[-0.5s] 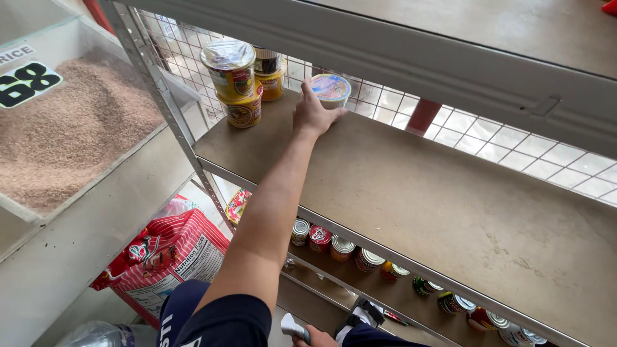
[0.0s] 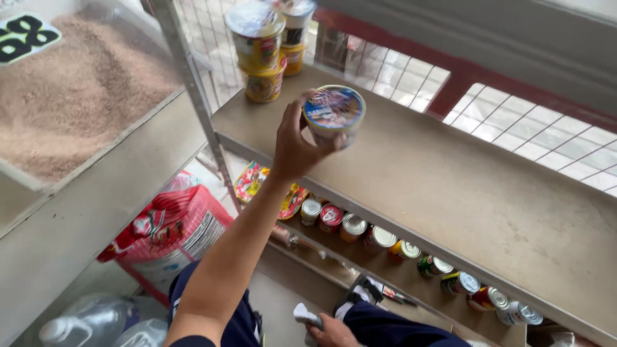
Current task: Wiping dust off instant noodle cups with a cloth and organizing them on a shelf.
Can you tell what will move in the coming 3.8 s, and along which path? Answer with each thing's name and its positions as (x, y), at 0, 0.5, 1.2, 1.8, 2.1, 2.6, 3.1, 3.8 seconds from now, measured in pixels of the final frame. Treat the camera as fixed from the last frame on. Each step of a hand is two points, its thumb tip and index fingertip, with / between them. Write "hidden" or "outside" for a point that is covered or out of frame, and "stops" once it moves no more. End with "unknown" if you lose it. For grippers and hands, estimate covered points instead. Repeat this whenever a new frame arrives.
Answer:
grey cleaning cloth: (308, 319) (334, 301) (315, 228) (276, 242) (349, 222) (395, 251) (331, 239) (341, 259)
white and blue Cup Noodles cup: (333, 116) (282, 212) (296, 250) (296, 252) (296, 253) (299, 238) (297, 257) (303, 258)
left hand: (340, 140)/(313, 93) (258, 203)/(275, 190) (290, 216)/(310, 229) (284, 217)/(302, 230) (285, 221)/(304, 230) (282, 218)/(300, 210) (301, 233)/(318, 215) (306, 249)/(313, 216)
right hand: (310, 328)/(318, 326) (331, 302)/(333, 308) (309, 238)/(324, 210) (264, 274)/(294, 218) (343, 219)/(347, 220) (424, 272)/(406, 242) (320, 236)/(340, 223) (322, 254)/(341, 237)

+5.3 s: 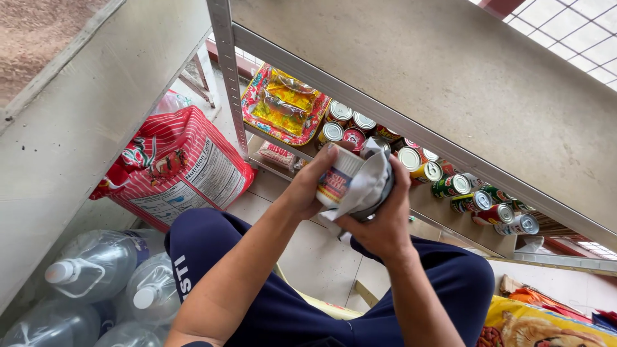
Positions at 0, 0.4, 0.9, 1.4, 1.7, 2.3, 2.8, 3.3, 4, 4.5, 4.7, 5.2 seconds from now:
grey cleaning cloth: (369, 183) (345, 181) (389, 219) (412, 174) (380, 168) (350, 177) (418, 156) (333, 238) (375, 172) (367, 180) (355, 191) (379, 183)
white and blue Cup Noodles cup: (339, 177) (324, 174) (313, 162) (345, 183) (346, 188) (328, 182) (347, 196) (335, 168) (340, 185) (332, 182) (332, 182) (338, 164)
left hand: (334, 152)/(351, 144) (324, 138)/(348, 145) (278, 127)/(316, 118) (327, 155)/(351, 148) (353, 164)/(356, 155) (331, 145)/(347, 146) (312, 144)/(359, 168) (308, 139)/(330, 131) (340, 161)/(323, 135) (336, 154)/(330, 134) (326, 146)/(335, 129) (309, 136)/(333, 134)
right hand: (332, 213)/(389, 158) (316, 210)/(367, 157) (419, 203)/(404, 196) (396, 212)/(382, 211) (365, 174)/(385, 154) (340, 196)/(369, 150) (431, 141)/(422, 141) (359, 228)/(338, 220) (357, 174)/(388, 152) (351, 186)/(380, 155) (321, 213)/(372, 163) (420, 170)/(394, 157)

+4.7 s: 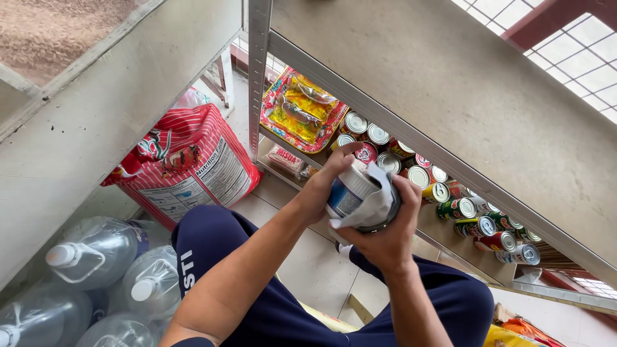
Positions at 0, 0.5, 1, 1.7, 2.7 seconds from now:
grey cleaning cloth: (374, 202) (395, 198) (437, 199) (374, 200) (396, 222)
white and blue Cup Noodles cup: (351, 191) (359, 175) (364, 172) hidden (341, 158)
left hand: (351, 155)/(358, 140) (334, 144)/(356, 145) (370, 216)/(366, 136) (371, 227)/(378, 168) (319, 135)/(337, 145)
right hand: (337, 220)/(394, 177) (438, 190)/(413, 173) (459, 214)/(438, 208) (361, 224)/(369, 183) (399, 227)/(384, 225)

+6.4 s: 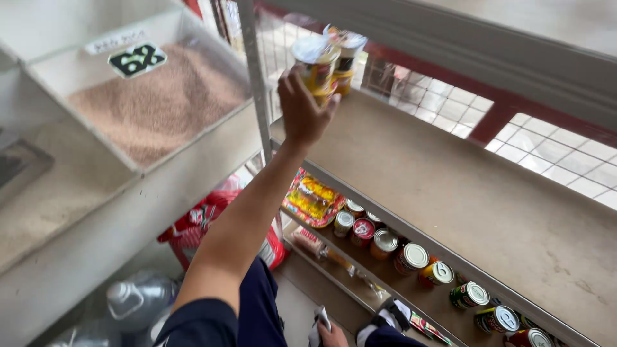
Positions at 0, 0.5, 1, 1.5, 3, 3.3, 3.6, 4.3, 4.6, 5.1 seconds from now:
grey cleaning cloth: hidden (336, 332) (335, 340) (369, 287) (342, 242) (363, 243) (338, 321) (325, 247) (340, 252) (328, 271)
yellow Batchoy noodle cup: (315, 65) (324, 55) (324, 128) (308, 218) (321, 252) (328, 256) (328, 230) (318, 244) (313, 250) (311, 264)
left hand: (336, 92)/(302, 62) (340, 83)/(296, 52) (332, 158)/(315, 125) (303, 218)/(315, 207) (319, 229)/(333, 247) (325, 240)/(337, 257) (317, 223)/(335, 221) (325, 231)/(336, 242) (323, 229)/(338, 240) (317, 241)/(335, 243)

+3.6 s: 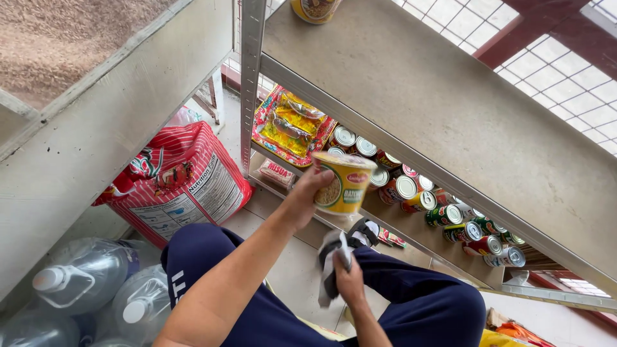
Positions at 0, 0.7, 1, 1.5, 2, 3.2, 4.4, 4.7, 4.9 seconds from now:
grey cleaning cloth: (333, 263) (342, 203) (358, 206) (365, 234) (405, 227) (383, 223) (325, 271) (320, 267) (367, 226)
yellow Batchoy noodle cup: (341, 183) (333, 200) (330, 208) (324, 222) (342, 199) (349, 221) (353, 196) (339, 187) (342, 190)
left hand: (329, 177)/(341, 170) (336, 184)/(345, 193) (339, 184)/(350, 192) (327, 195)/(343, 195) (338, 184)/(343, 182) (351, 202)/(359, 196) (350, 208)/(350, 187) (324, 180)/(341, 173) (319, 176)/(337, 177)
right hand: (337, 258)/(337, 255) (340, 221)/(367, 182) (344, 220)/(371, 180) (347, 239)/(344, 197) (410, 216)/(406, 222) (356, 225)/(394, 203) (327, 266)/(329, 265) (323, 264)/(323, 257) (371, 232)/(360, 229)

